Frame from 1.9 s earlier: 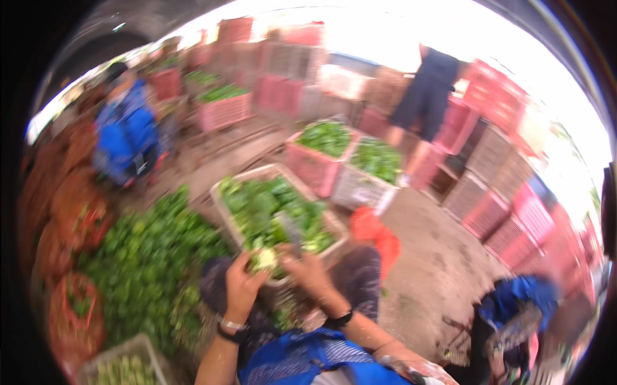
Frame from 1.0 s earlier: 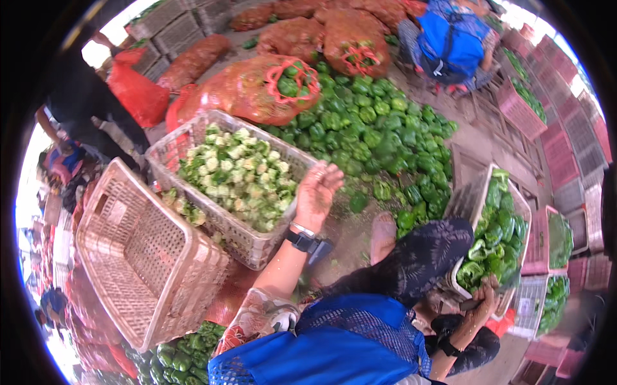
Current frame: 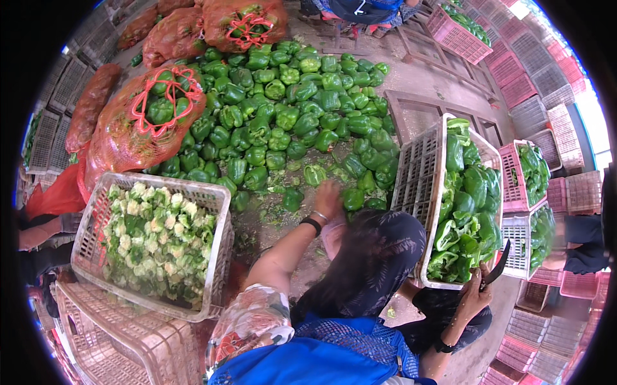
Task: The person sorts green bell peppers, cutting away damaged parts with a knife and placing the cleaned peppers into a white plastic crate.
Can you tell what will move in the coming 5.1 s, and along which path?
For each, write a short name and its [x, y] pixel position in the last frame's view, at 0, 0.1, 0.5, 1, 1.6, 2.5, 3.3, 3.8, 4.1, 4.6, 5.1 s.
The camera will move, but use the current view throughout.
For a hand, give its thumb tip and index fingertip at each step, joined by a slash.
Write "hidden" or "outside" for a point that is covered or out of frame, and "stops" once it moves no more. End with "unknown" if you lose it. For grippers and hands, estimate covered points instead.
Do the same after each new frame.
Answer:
curved knife: [496, 266] [495, 267] [491, 276] [487, 271] [500, 221] [468, 224] [443, 215] [449, 218] [466, 209] [514, 218] [557, 229]
split light green bell pepper: [314, 174] [314, 174] [314, 174] [314, 174] [388, 142] [465, 230] [438, 226] [437, 246] [441, 252] [417, 229] [436, 253]
left hand: [337, 199]/[335, 183] [355, 204]/[357, 190] [344, 191]/[342, 176] [302, 177]/[300, 168] [362, 131]/[368, 114] [460, 224]/[477, 209] [426, 227]/[444, 211] [436, 249]/[447, 228] [440, 254]/[451, 224] [411, 231]/[423, 205] [433, 255]/[447, 229]
right hand: [478, 272]/[481, 264] [476, 271]/[479, 265] [473, 279]/[477, 272] [468, 274]/[472, 266] [467, 228]/[470, 216] [464, 264]/[484, 249] [460, 234]/[470, 223] [468, 234]/[478, 217] [469, 230]/[478, 209] [487, 232]/[502, 209] [534, 249]/[537, 234]

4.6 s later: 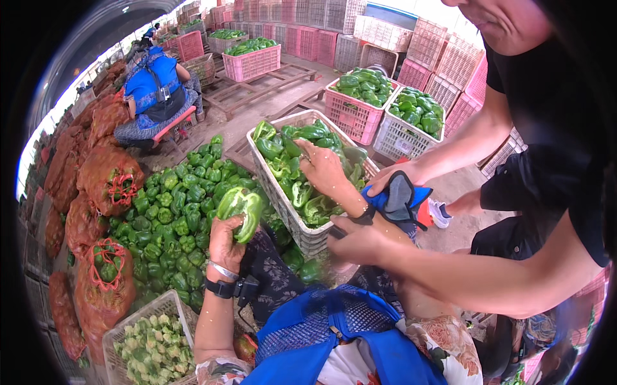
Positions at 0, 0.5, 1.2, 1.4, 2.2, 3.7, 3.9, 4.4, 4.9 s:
curved knife: [310, 135] [341, 97] [340, 112] [331, 107] [325, 118] [331, 129] [327, 135] [320, 148] [313, 160]
split light green bell pepper: [241, 212] [264, 210] [277, 212] [280, 210] [264, 206] [260, 141] [276, 157] [292, 178] [305, 195]
left hand: [242, 216]/[241, 197] [265, 214]/[265, 193] [281, 216]/[282, 194] [284, 214]/[284, 194] [265, 212]/[263, 191] [270, 143]/[262, 119] [276, 159]/[273, 136] [288, 184]/[294, 169] [298, 202]/[308, 183]
right hand: [305, 163]/[297, 142] [340, 129]/[336, 119] [331, 138]/[325, 127] [323, 136]/[318, 125] [305, 290]/[290, 289] [296, 258]/[299, 242] [321, 159]/[315, 152] [305, 175]/[309, 168] [322, 182]/[325, 179]

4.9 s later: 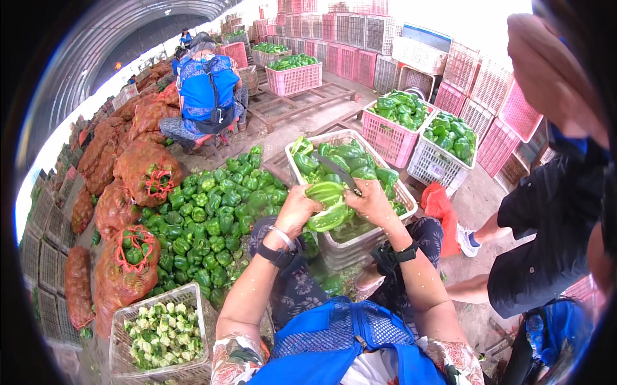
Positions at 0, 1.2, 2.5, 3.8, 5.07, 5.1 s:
curved knife: [338, 172] [262, 221] [419, 145] [396, 90] [390, 156] [393, 155]
split light green bell pepper: [329, 205] [246, 237] [288, 192] hidden hidden hidden
left hand: [320, 211]/[332, 193] [245, 244]/[246, 218] [288, 198]/[281, 179] [270, 315]/[270, 319] [262, 273]/[249, 265] [262, 272]/[250, 264]
right hand: [345, 194]/[349, 191] [285, 218]/[273, 198] [387, 158]/[386, 157] [338, 105]/[339, 96] [372, 182]/[370, 176] [374, 182]/[373, 178]

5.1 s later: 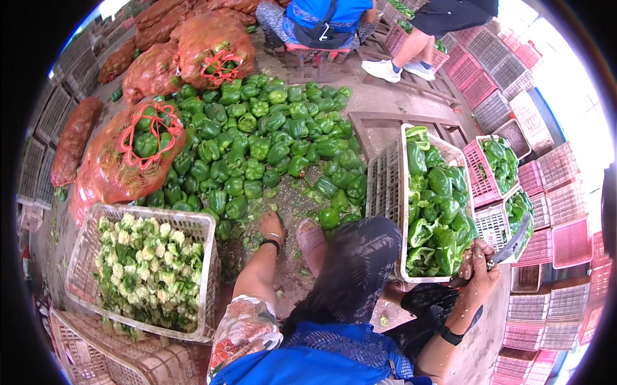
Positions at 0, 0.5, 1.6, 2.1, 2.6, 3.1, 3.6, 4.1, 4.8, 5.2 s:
curved knife: [511, 243] [465, 222] [471, 240] [443, 237] [435, 236] [418, 225] hidden hidden [437, 231] [432, 227]
small green bell pepper: hidden [337, 189] [479, 274] [466, 253] [458, 249] [458, 256] [455, 248] [451, 254] [456, 257] [454, 260]
left hand: [280, 226]/[270, 211] [312, 190]/[323, 168] [435, 256]/[445, 231] [437, 241]/[437, 218] [427, 243]/[428, 225] [426, 241]/[430, 232] [421, 233]/[423, 233] [424, 233]/[420, 218] [436, 257]/[432, 229] [429, 265]/[424, 229]
right hand: [480, 250]/[480, 243] [428, 243]/[440, 224] [450, 259]/[453, 238] [434, 266]/[447, 250] [426, 259]/[434, 250] [423, 247]/[434, 238] [440, 251]/[446, 247] [428, 250]/[441, 235] [419, 248]/[420, 233] [415, 252]/[411, 246]

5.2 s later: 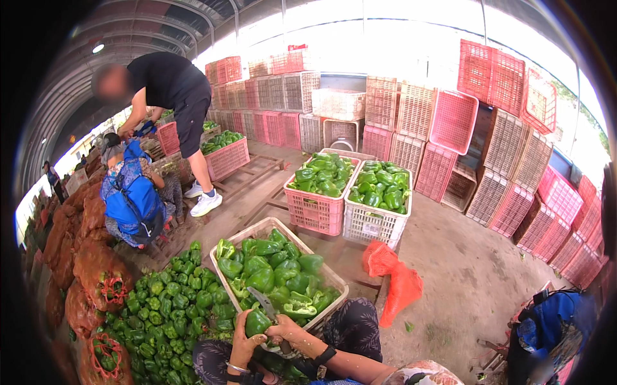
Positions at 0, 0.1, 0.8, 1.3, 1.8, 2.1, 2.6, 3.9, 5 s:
curved knife: [264, 303] [263, 302] [275, 295] [284, 293] [270, 305] [288, 293] [361, 261] [347, 268] [345, 267]
small green bell pepper: [258, 323] [259, 322] [261, 317] [262, 312] [265, 318] [269, 322] [221, 271] hidden hidden
pepper core with stem: hidden hidden hidden hidden hidden hidden [336, 283] [326, 294] [346, 246]
left hand: [266, 335]/[253, 312] [270, 335]/[254, 311] [277, 328]/[253, 305] [279, 322]/[251, 300] [270, 317]/[262, 302] [261, 313]/[263, 301] [232, 269]/[220, 260] [305, 328]/[306, 317] [195, 357]/[192, 352]
right hand: [265, 330]/[265, 327] [266, 329]/[266, 329] [270, 320]/[267, 316] [273, 316]/[276, 319] [273, 325]/[277, 308] [282, 319]/[283, 310] [343, 279]/[338, 274] [328, 286]/[326, 282] [345, 240]/[343, 229]

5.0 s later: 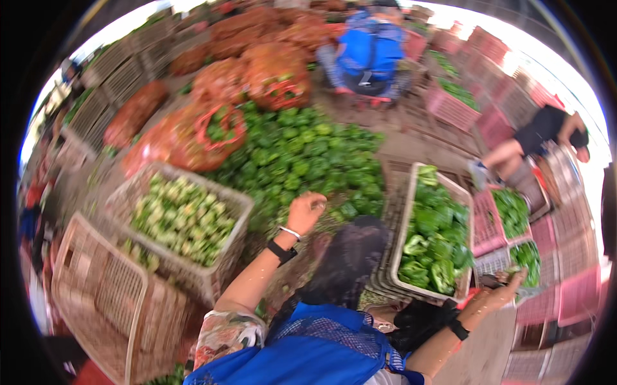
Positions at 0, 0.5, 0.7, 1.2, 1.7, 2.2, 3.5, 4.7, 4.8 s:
curved knife: [496, 281] [285, 138] [230, 191] [487, 233] [456, 243] [434, 222] [447, 231] [454, 239] [462, 245]
large green bell pepper: hidden hidden hidden hidden [271, 178] [319, 175] [448, 213] [436, 232] [434, 231]
left hand: [323, 208]/[324, 202] [293, 256]/[294, 254] [284, 255]/[286, 253] [279, 191]/[274, 185] [274, 185]/[269, 171] [304, 175]/[310, 166] [441, 228]/[449, 196] [427, 234]/[440, 210] [423, 228]/[436, 205]
right hand: [518, 269]/[519, 261] [278, 157]/[282, 151] [245, 216]/[246, 213] [459, 239]/[465, 230] [435, 246]/[434, 243] [411, 230]/[416, 222] [442, 257]/[451, 244] [435, 249]/[452, 235] [443, 250]/[449, 244]

